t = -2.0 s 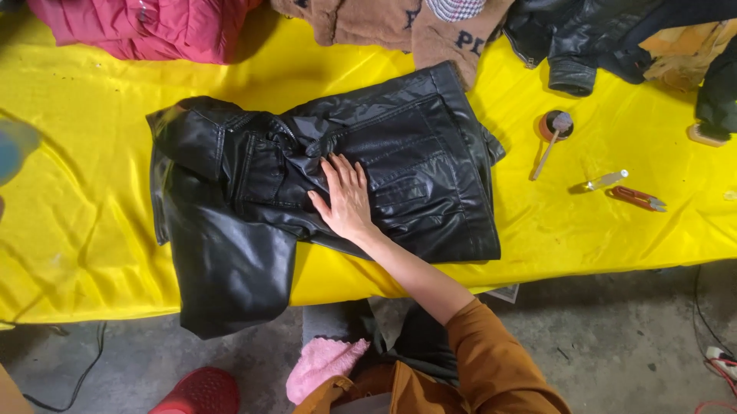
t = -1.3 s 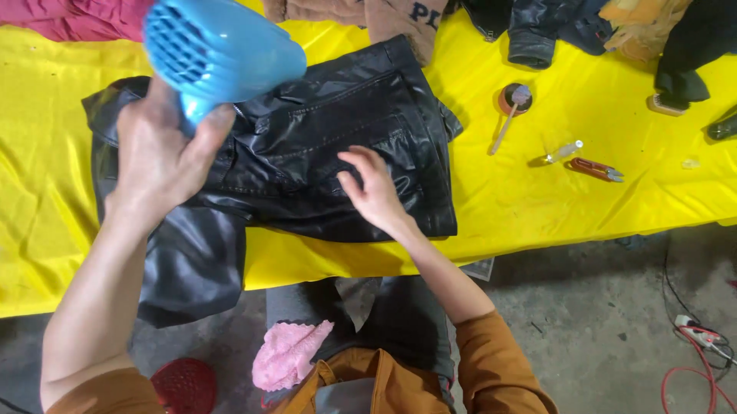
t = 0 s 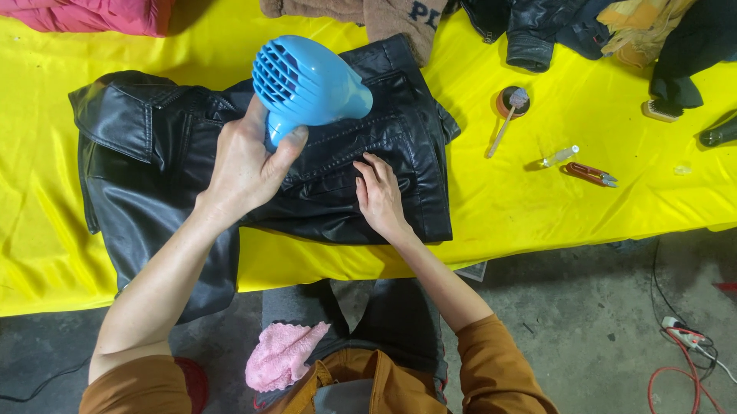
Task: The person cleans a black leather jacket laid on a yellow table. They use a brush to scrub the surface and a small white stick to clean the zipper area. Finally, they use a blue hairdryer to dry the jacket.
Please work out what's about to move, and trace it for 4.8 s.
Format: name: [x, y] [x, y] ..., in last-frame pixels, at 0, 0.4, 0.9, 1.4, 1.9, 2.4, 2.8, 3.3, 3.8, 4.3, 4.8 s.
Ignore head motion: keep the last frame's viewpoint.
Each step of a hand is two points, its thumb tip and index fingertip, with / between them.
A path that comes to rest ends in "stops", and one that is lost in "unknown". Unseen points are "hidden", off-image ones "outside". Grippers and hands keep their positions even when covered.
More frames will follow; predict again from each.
blue hairdryer: [305, 87] [277, 95] [228, 98] [285, 82] [215, 70] [290, 78] [304, 95] [220, 99] [281, 94] [272, 86] [216, 98]
left hand: [300, 124]/[285, 123] [273, 135]/[259, 135] [227, 149]/[220, 145] [279, 124]/[268, 111] [221, 121]/[211, 107] [281, 122]/[277, 106] [289, 136]/[286, 121] [216, 146]/[204, 136] [272, 139]/[266, 134] [265, 124]/[259, 139] [212, 142]/[210, 155]
right hand: [359, 179]/[354, 166] [359, 180]/[353, 167] [356, 180]/[355, 164] [357, 179]/[355, 165] [394, 113]/[403, 99] [406, 89]/[411, 87] [413, 84]/[418, 84] [414, 91]/[419, 85] [416, 93]/[420, 92] [423, 90]/[425, 92] [391, 89]/[388, 80]

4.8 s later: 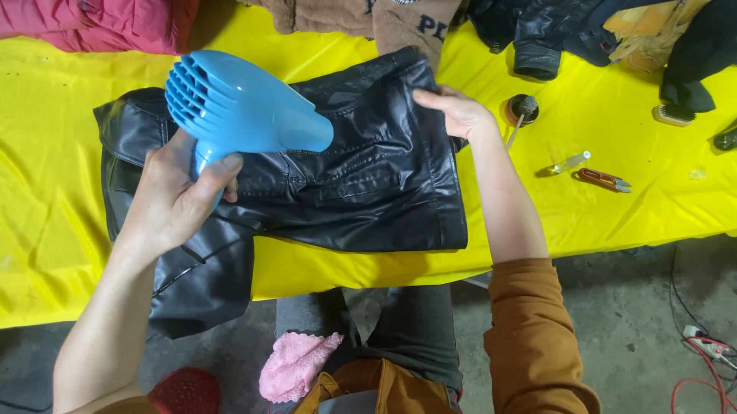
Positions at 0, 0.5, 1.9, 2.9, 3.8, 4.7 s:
blue hairdryer: [240, 110] [308, 114] [247, 112] [292, 120] [235, 128] [290, 120]
left hand: [235, 152]/[232, 164] [294, 159]/[289, 166] [245, 155]/[232, 148] [286, 161]/[281, 171] [233, 174]/[220, 169] [284, 158]/[276, 166]
right hand: [402, 99]/[399, 91] [424, 86]/[414, 99] [427, 86]/[428, 103] [435, 92]/[424, 110] [420, 87]/[429, 102] [429, 92]/[422, 110]

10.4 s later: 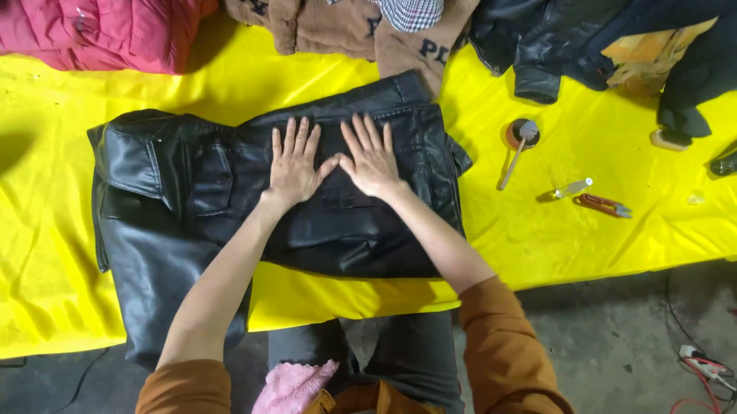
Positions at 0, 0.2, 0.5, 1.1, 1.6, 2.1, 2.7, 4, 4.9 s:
left hand: [339, 160]/[317, 128] [332, 156]/[319, 126] [309, 142]/[305, 118] [326, 152]/[316, 124] [281, 138]/[290, 118] [314, 155]/[308, 132] [302, 153]/[305, 132] [301, 146]/[307, 134] [279, 138]/[282, 117]
right hand: [339, 157]/[341, 124] [337, 158]/[341, 127] [300, 173]/[302, 138] [349, 154]/[367, 126] [312, 157]/[324, 122] [366, 149]/[388, 125] [313, 152]/[329, 117] [338, 164]/[353, 132] [357, 144]/[358, 120]

